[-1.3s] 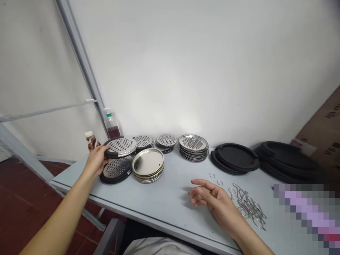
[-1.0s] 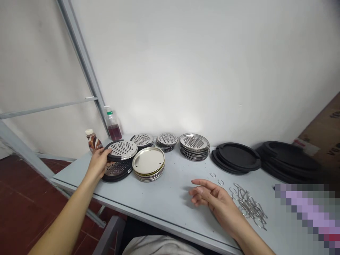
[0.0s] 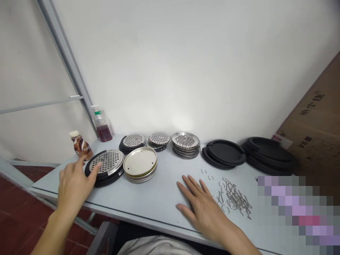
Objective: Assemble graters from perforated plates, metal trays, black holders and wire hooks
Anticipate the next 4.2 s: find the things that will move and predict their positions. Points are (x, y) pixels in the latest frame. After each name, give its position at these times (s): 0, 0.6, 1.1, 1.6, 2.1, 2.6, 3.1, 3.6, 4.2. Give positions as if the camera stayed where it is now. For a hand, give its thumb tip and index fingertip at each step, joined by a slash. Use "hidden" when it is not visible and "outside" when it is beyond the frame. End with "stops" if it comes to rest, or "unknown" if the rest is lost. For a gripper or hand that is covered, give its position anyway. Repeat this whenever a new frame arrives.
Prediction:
round silver metal tray: (140, 161) (142, 160) (147, 150) (179, 182) (178, 189) stops
left hand: (102, 164)/(91, 156) (137, 176)/(141, 174) (143, 164)/(145, 163) (175, 201)/(181, 204) (183, 227)/(187, 199) (180, 219)/(187, 197) (181, 221)/(186, 197) (179, 222)/(181, 193) (180, 222)/(182, 194)
right hand: (179, 205)/(177, 183) (178, 210)/(177, 182) (182, 219)/(184, 173) (189, 218)/(197, 169) (187, 219)/(187, 175) (186, 220)/(185, 181) (187, 217)/(185, 180) (188, 219)/(182, 176) (188, 216)/(183, 178)

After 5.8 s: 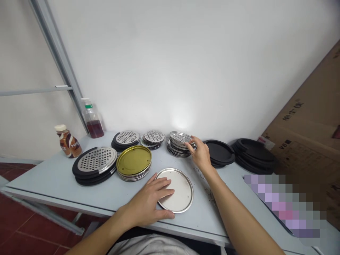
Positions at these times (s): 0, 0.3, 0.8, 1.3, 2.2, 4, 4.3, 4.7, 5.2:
rimmed perforated metal cover: (182, 140) (182, 140) (188, 135) (211, 145) (197, 162) (181, 170) (181, 170) (180, 172) (182, 167)
left hand: (174, 221)/(176, 192) (174, 221)/(176, 192) (174, 221)/(176, 192) (172, 223)/(174, 189) (169, 218)/(165, 200) (170, 215)/(171, 178) unknown
right hand: (187, 143)/(188, 144) (186, 143)/(187, 144) (194, 141)/(192, 141) (232, 145)/(228, 144) (213, 161)/(210, 160) unknown

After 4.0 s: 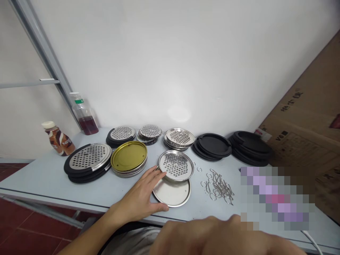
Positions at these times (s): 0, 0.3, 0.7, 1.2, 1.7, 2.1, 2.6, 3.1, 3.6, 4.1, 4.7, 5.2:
rimmed perforated metal cover: (176, 166) (176, 166) (175, 166) (178, 162) (180, 158) (181, 158) (179, 163) (177, 166) (179, 162) stops
flat perforated metal plate: (151, 130) (151, 130) (151, 130) (151, 130) (151, 130) (152, 131) (152, 131) (152, 128) (158, 196) (171, 188) (171, 186) (171, 185)

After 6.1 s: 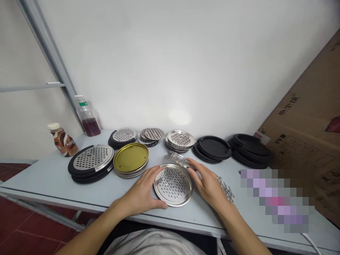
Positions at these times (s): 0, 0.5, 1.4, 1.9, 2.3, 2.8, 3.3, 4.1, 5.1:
rimmed perforated metal cover: (182, 161) (186, 159) (178, 181) (175, 180) (174, 180) (173, 179) (172, 179) (173, 183) (172, 183)
left hand: (164, 207)/(165, 168) (164, 208)/(164, 168) (166, 206)/(163, 165) (167, 203)/(160, 165) (166, 205)/(162, 167) (165, 196)/(162, 167) (165, 200)/(162, 169) (167, 204)/(167, 172) (167, 206)/(167, 173)
right hand: (190, 170)/(186, 160) (195, 168)/(194, 160) (190, 172)/(187, 158) (186, 181)/(182, 162) (183, 178)/(183, 163) (191, 171)/(187, 164) (181, 187)/(180, 168) (179, 210)/(179, 171) (179, 209)/(180, 172)

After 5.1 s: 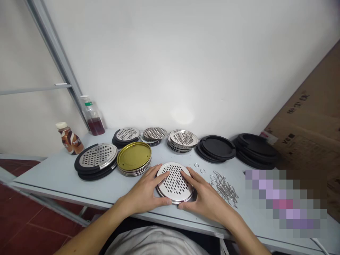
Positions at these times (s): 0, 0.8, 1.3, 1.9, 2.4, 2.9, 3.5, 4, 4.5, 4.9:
right hand: (181, 208)/(182, 171) (181, 206)/(182, 170) (180, 207)/(179, 175) (180, 207)/(179, 175) (181, 206)/(180, 173) (180, 206)/(180, 174) (180, 207)/(180, 173) (182, 204)/(182, 171) (219, 157)/(211, 148) (222, 160)/(217, 154)

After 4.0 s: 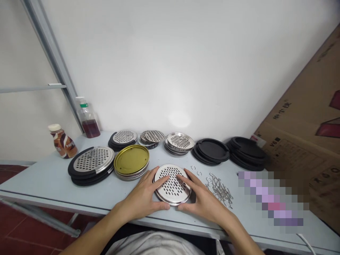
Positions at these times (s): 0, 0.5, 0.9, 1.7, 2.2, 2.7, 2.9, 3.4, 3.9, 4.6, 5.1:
round black plastic holder: (212, 150) (211, 149) (212, 151) (216, 188) (189, 189) (186, 191) (186, 191) (184, 191) (182, 190) stops
right hand: (180, 207)/(180, 174) (215, 160)/(207, 151) (218, 163)/(213, 157) (241, 196)/(228, 186) (213, 194)/(201, 185) (199, 205)/(197, 180) (197, 211)/(196, 180) (195, 210)/(193, 180) (194, 212)/(194, 178) (195, 209)/(189, 186) (194, 209)/(193, 185)

